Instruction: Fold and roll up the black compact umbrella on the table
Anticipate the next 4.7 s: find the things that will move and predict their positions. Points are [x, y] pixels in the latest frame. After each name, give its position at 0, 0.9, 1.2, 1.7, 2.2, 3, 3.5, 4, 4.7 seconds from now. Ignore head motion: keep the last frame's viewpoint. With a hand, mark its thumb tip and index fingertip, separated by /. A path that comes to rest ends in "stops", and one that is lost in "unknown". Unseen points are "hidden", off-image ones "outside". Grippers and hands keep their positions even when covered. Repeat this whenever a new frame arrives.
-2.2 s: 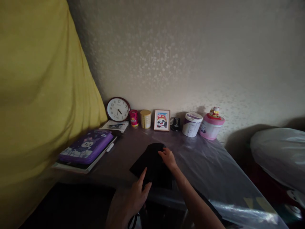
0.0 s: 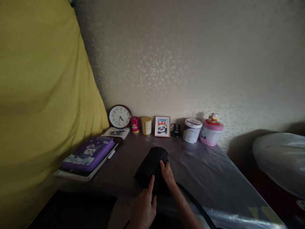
black compact umbrella: [152, 169] [159, 174] [158, 175] [159, 177] [161, 176] [164, 179] [164, 181] [165, 182] [164, 183]
left hand: [152, 197]/[153, 177] [160, 194]/[167, 208] [168, 203]/[168, 211] [161, 213]/[154, 198] [171, 208]/[171, 216] [171, 211]/[171, 219] [162, 218]/[156, 201] [167, 216]/[165, 208] [166, 219]/[164, 209]

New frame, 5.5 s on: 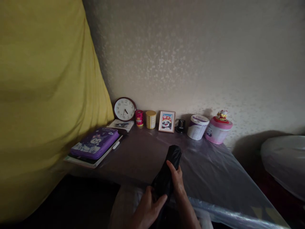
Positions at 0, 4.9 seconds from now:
black compact umbrella: [165, 176] [158, 177]
left hand: [164, 194]/[160, 191] [160, 178]/[163, 176]
right hand: [168, 161]/[170, 161] [162, 165]/[162, 159]

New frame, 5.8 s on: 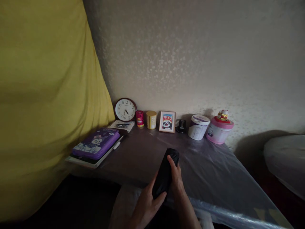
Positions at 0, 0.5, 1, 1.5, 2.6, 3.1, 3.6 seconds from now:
black compact umbrella: [163, 177] [161, 178] [161, 175] [159, 173] [159, 172] [157, 171] hidden
right hand: [168, 157]/[169, 158] [176, 157]/[162, 160] unknown

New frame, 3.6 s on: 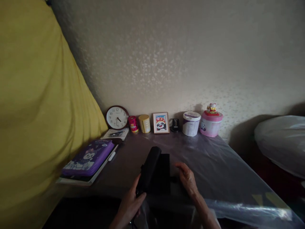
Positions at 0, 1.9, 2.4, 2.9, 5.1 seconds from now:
black compact umbrella: hidden [148, 154] [168, 165] [162, 166] [168, 173]
right hand: [180, 170]/[174, 166] [185, 163]/[180, 161] [186, 199]/[178, 189] [182, 171]/[182, 173] [167, 145]/[164, 141]

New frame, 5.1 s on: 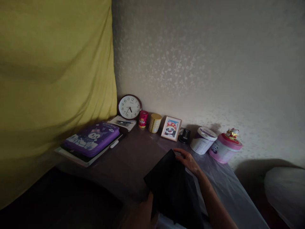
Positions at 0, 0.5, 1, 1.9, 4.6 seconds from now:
right hand: [176, 156]/[173, 150] [173, 152]/[171, 154] [172, 158]/[171, 160] [164, 169]/[165, 173] [163, 164]/[161, 165]

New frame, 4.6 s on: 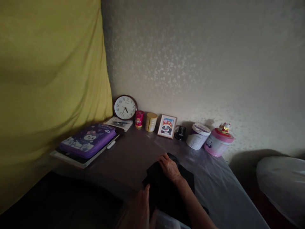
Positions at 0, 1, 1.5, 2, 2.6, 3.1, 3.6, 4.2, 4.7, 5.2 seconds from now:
left hand: [150, 209]/[148, 187] [165, 203]/[163, 186] [157, 198]/[163, 187] [157, 198]/[161, 185] [156, 199]/[162, 186] [155, 199]/[162, 186] [163, 204]/[161, 193] [156, 196]/[154, 188] [151, 198]/[158, 185] [156, 198]/[156, 187]
right hand: [160, 160]/[158, 161] [162, 169]/[159, 168] [169, 157]/[167, 154] [183, 158]/[179, 157] [196, 194]/[187, 188] [185, 175]/[179, 172] [170, 163]/[165, 162] [161, 161]/[157, 161] [160, 162]/[156, 160] [166, 162]/[163, 160]

